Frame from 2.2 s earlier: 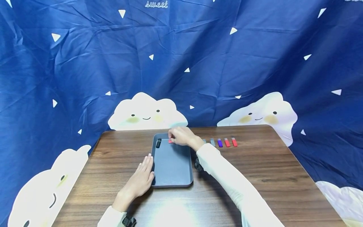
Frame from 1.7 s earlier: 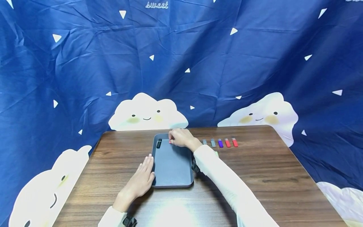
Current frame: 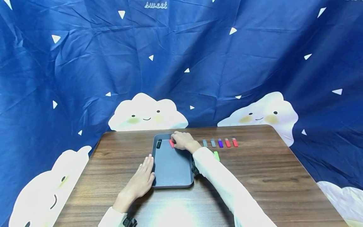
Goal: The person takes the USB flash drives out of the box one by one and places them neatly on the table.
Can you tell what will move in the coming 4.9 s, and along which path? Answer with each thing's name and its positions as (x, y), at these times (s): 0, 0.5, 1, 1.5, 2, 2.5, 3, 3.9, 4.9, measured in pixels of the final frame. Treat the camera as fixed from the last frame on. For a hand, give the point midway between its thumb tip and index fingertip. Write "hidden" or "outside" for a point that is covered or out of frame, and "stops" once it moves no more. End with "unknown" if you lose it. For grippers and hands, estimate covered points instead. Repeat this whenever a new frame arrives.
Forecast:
red USB flash drive: (172, 143) (172, 144) (173, 145) (174, 146) (174, 146) (174, 145) (176, 144) (180, 143) (185, 146)
right hand: (177, 144) (175, 146) (176, 145) (177, 145) (178, 146) (177, 145) (179, 144) (183, 144) (188, 146)

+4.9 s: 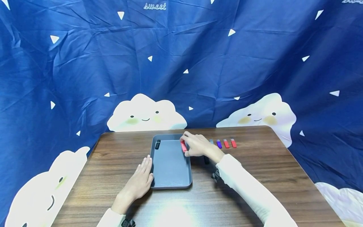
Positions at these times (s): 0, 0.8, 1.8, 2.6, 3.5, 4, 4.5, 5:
red USB flash drive: (184, 146) (192, 148) (202, 148) (210, 150) (218, 152) (222, 154) stops
right hand: (187, 147) (195, 148) (205, 148) (214, 150) (222, 152) (225, 154) stops

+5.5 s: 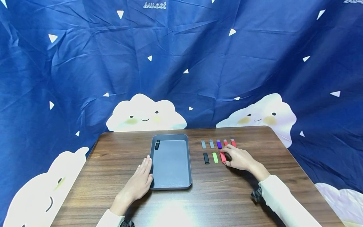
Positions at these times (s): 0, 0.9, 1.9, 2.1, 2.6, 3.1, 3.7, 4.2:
right hand: (227, 156) (227, 156) (211, 148) (202, 148) (188, 146) (180, 145) (170, 146) (166, 145)

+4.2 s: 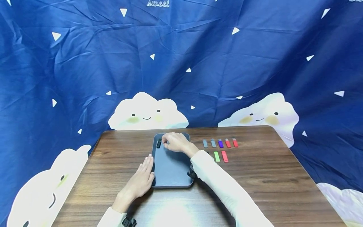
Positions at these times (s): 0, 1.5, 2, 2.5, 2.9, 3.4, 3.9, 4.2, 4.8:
black USB flash drive: (159, 144) (160, 147) (160, 147) (161, 147) (161, 148) (162, 148) (164, 147) (165, 147) (171, 147)

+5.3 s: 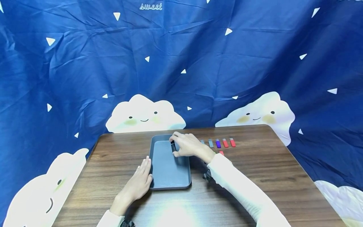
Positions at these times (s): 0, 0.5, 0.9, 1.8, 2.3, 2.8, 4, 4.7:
black USB flash drive: (174, 146) (182, 146) (189, 146) (205, 146) (215, 148) (223, 149) (231, 155) hidden
right hand: (176, 147) (184, 147) (191, 147) (208, 147) (217, 148) (226, 148) (234, 154) unknown

